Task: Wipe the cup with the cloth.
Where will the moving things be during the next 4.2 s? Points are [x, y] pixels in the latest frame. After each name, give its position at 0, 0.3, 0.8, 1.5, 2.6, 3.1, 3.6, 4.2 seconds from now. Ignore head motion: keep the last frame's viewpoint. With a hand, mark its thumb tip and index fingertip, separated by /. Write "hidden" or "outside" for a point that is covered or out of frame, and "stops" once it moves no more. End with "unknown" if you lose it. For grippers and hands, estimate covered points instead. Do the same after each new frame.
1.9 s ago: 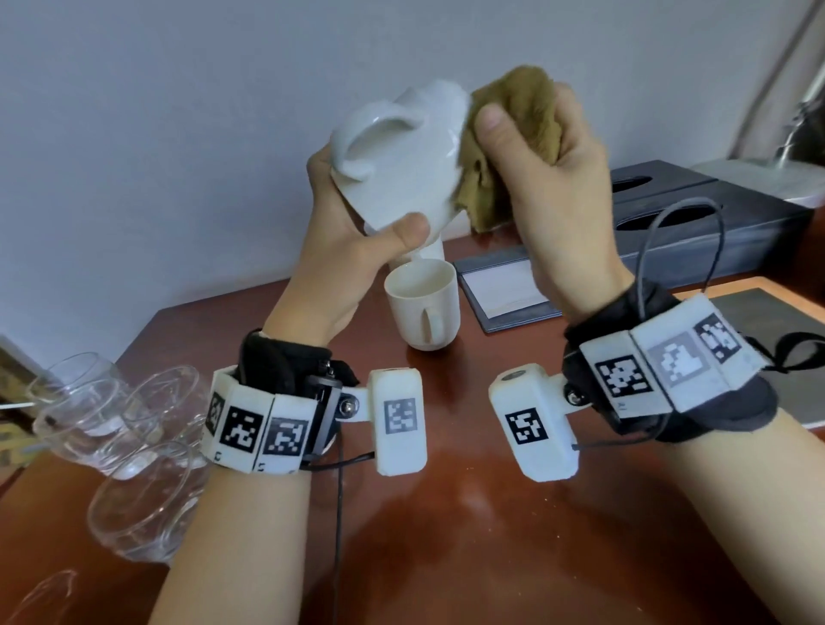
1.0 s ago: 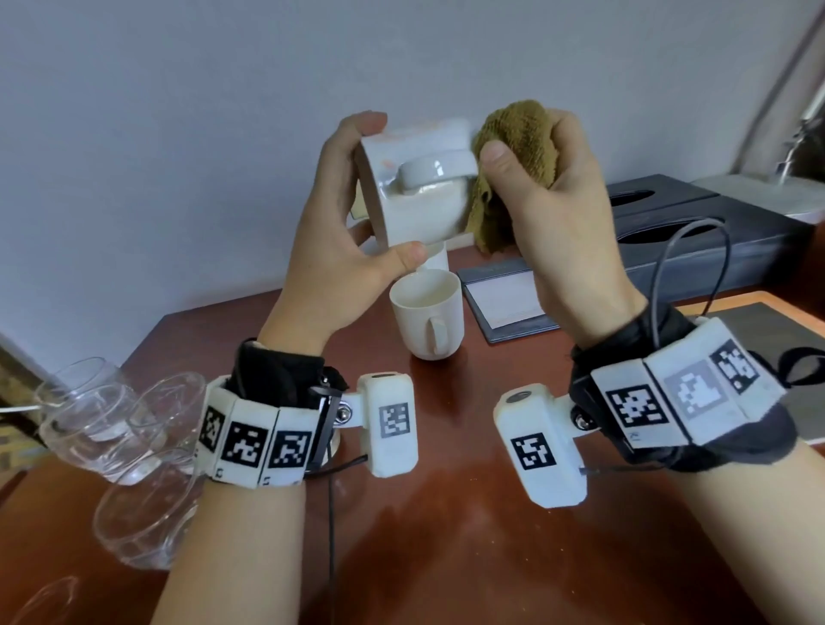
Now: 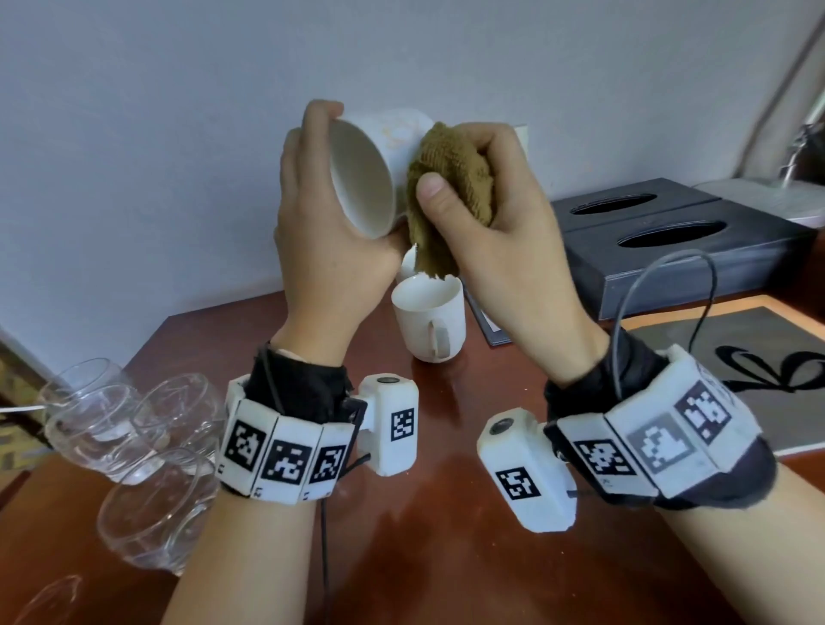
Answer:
white ceramic mug: [384, 170] [406, 181] [464, 202] [440, 218] [458, 250] [442, 214] [443, 214] [437, 168]
olive green cloth: [449, 193] [470, 216] [529, 174] [511, 180] [513, 216] [513, 184] [504, 186] [527, 163]
left hand: [420, 190]/[342, 111] [432, 227]/[404, 124] [471, 258]/[448, 144] [459, 276]/[427, 155] [478, 286]/[443, 194] [472, 265]/[419, 165] [471, 267]/[425, 165] [446, 228]/[371, 100]
right hand: [421, 172]/[435, 153] [458, 172]/[489, 168] [487, 165]/[510, 149] [478, 173]/[505, 160] [472, 230]/[478, 207] [458, 196]/[478, 173] [467, 200]/[493, 187] [498, 143]/[508, 148]

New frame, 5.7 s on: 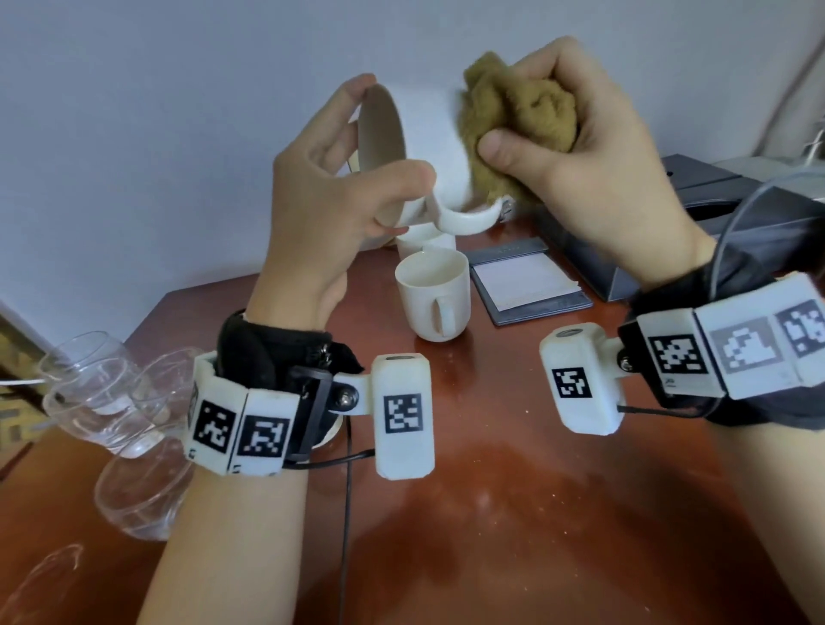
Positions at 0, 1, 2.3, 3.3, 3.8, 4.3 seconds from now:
white ceramic mug: [419, 152] [461, 124] [378, 132] [434, 172] [477, 216] [400, 157]
olive green cloth: [516, 125] [587, 101] [497, 138] [495, 135] [547, 196] [517, 192]
left hand: [435, 176]/[388, 76] [459, 219]/[399, 68] [392, 136]/[325, 78] [479, 237]/[427, 99] [471, 288]/[483, 140] [424, 164]/[356, 101]
right hand: [473, 143]/[501, 104] [550, 48]/[526, 70] [460, 126]/[491, 93] [454, 122]/[485, 112] [506, 153]/[501, 166] [500, 139]/[470, 164]

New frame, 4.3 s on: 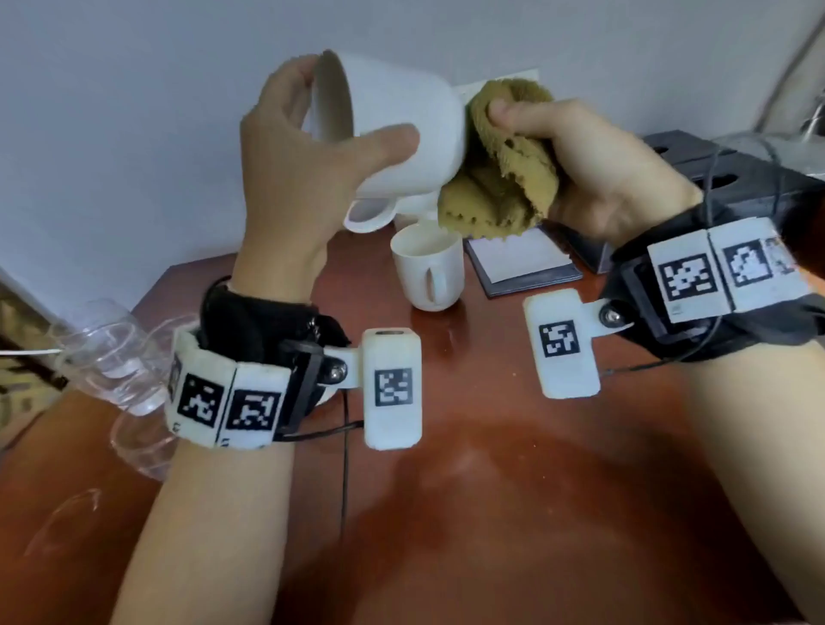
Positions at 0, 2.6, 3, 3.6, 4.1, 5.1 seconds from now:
white ceramic mug: [389, 124] hidden [356, 232] [332, 252] stops
olive green cloth: [503, 161] [468, 219] [475, 202] [466, 185] [388, 278] [357, 339]
clear drinking glass: [144, 445] [144, 445] [144, 445] [144, 445] [144, 445] [121, 390]
right hand: [487, 108]/[458, 134] [441, 199]/[445, 208] [450, 175]/[455, 181] [432, 148]/[445, 158] [315, 255]/[321, 253] [268, 339]/[278, 287]

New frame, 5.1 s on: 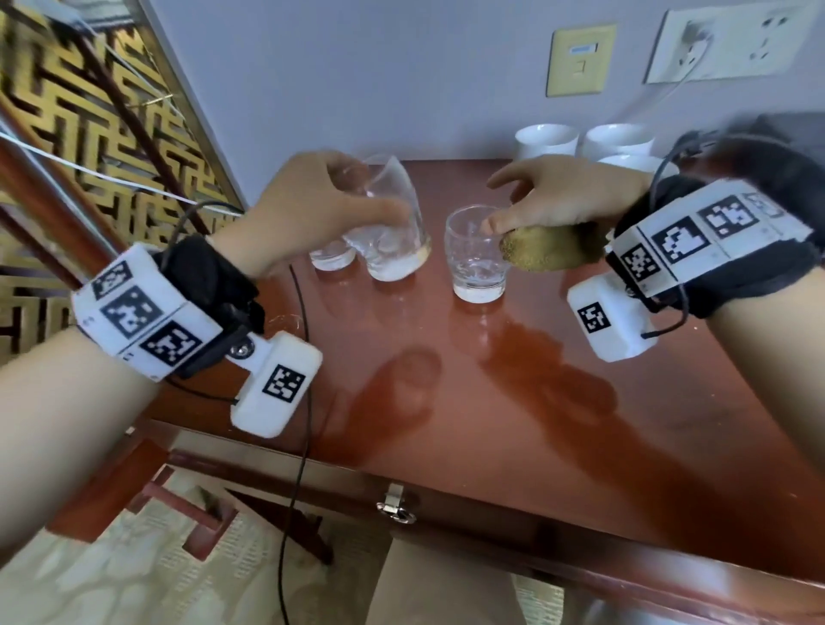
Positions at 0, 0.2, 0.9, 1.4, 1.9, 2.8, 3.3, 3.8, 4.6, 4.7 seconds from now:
olive green cloth: [550, 246] [583, 176] [791, 84] [790, 116] outside [785, 55] [770, 49] [806, 19] [770, 15] [757, 8]
clear drinking glass: [384, 222] [440, 148] outside [700, 31] [682, 20] [701, 38] [677, 50] [726, 63] [686, 30] [673, 21]
left hand: [417, 209]/[380, 177] [461, 127]/[434, 141] outside [694, 26]/outside outside/[654, 31] [707, 53]/[667, 14] [695, 86]/[674, 6] [735, 103]/[725, 6] [716, 39]/outside [714, 38]/outside
right hand: [477, 223]/[484, 181] [536, 104]/[540, 98] outside/[727, 38] [769, 24]/[726, 55] outside [754, 10]/[744, 23] outside/[785, 11] outside [746, 1]/outside [709, 23]/outside

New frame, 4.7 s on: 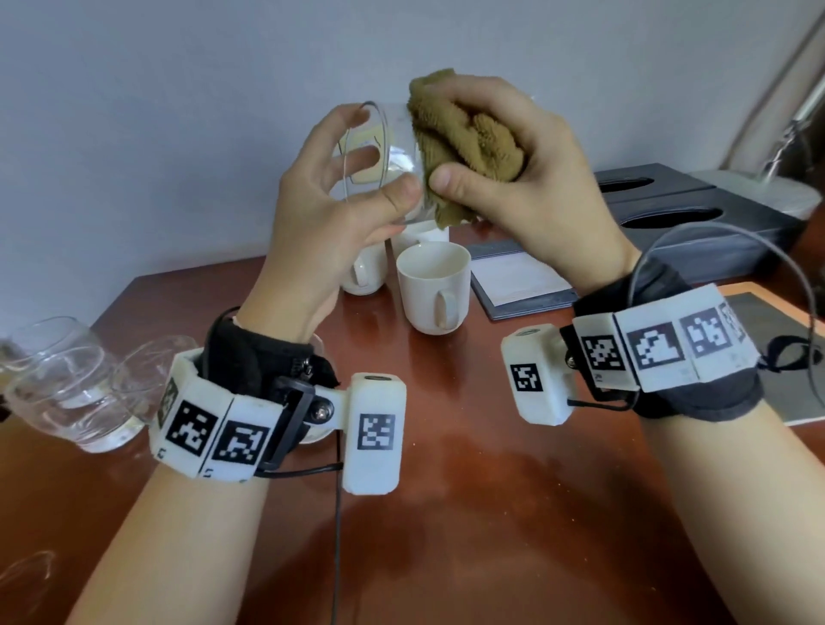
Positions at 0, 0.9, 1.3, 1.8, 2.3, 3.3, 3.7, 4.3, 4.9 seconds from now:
olive green cloth: [462, 144] [478, 145] [503, 157] [456, 157] [476, 155] [488, 156] [502, 193] [494, 197] [478, 184]
clear drinking glass: [391, 162] [390, 160] [417, 157] [380, 177] [442, 192] [464, 208] [422, 175] [414, 187] [394, 166]
left hand: [434, 175]/[384, 109] [379, 142]/[389, 144] [427, 203]/[392, 96] [334, 110]/[387, 175] [410, 145]/[408, 154] [421, 152]/[422, 172] [361, 130]/[398, 153] [373, 127]/[410, 119] [411, 143]/[396, 84]
right hand: [426, 161]/[431, 95] [461, 123]/[456, 104] [479, 119]/[453, 129] [424, 183]/[428, 112] [434, 104]/[448, 144] [448, 119]/[469, 157] [468, 199]/[481, 148] [448, 213]/[460, 162] [440, 227]/[462, 139]

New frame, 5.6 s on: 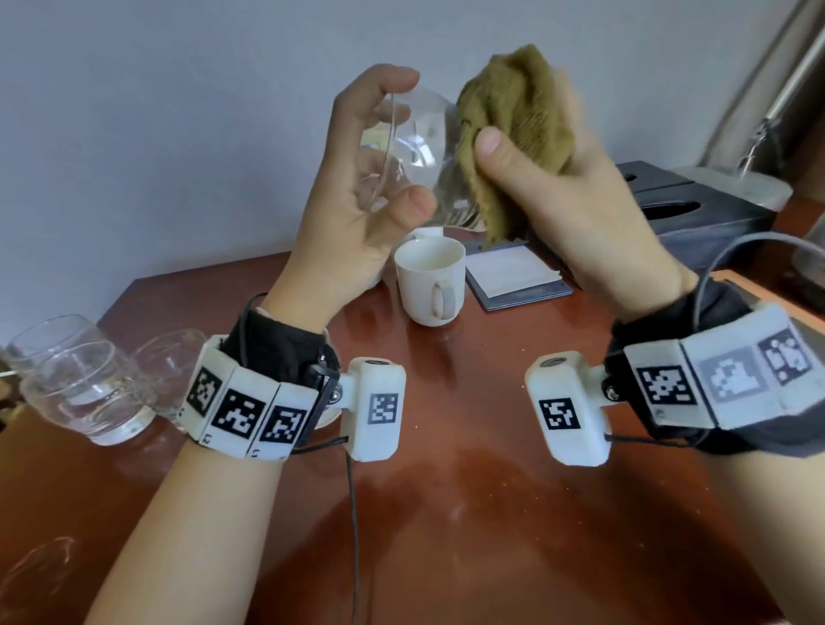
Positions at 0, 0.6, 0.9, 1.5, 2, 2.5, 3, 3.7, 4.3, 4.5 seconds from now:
olive green cloth: [513, 135] [462, 183] [503, 152] [489, 200] [507, 218] [523, 210] [584, 198] [547, 216] [526, 237] [528, 230]
clear drinking glass: [425, 157] [446, 243] [467, 213] [416, 181] [449, 189] [450, 208] [511, 234] [490, 224] [470, 219] [475, 228]
left hand: [442, 159]/[416, 74] [410, 164]/[436, 141] [423, 167]/[444, 144] [361, 132]/[388, 119] [400, 138]/[395, 94] [421, 160]/[437, 199] [507, 271]/[492, 167] [485, 241]/[471, 170] [484, 214]/[464, 179] [500, 203]/[469, 190]
right hand: [469, 135]/[482, 90] [439, 196]/[417, 144] [473, 138]/[473, 153] [461, 198]/[456, 170] [492, 151]/[447, 177] [472, 230]/[511, 165] [535, 181]/[533, 191] [527, 183]/[509, 190] [476, 258]/[501, 183] [491, 221]/[508, 203]

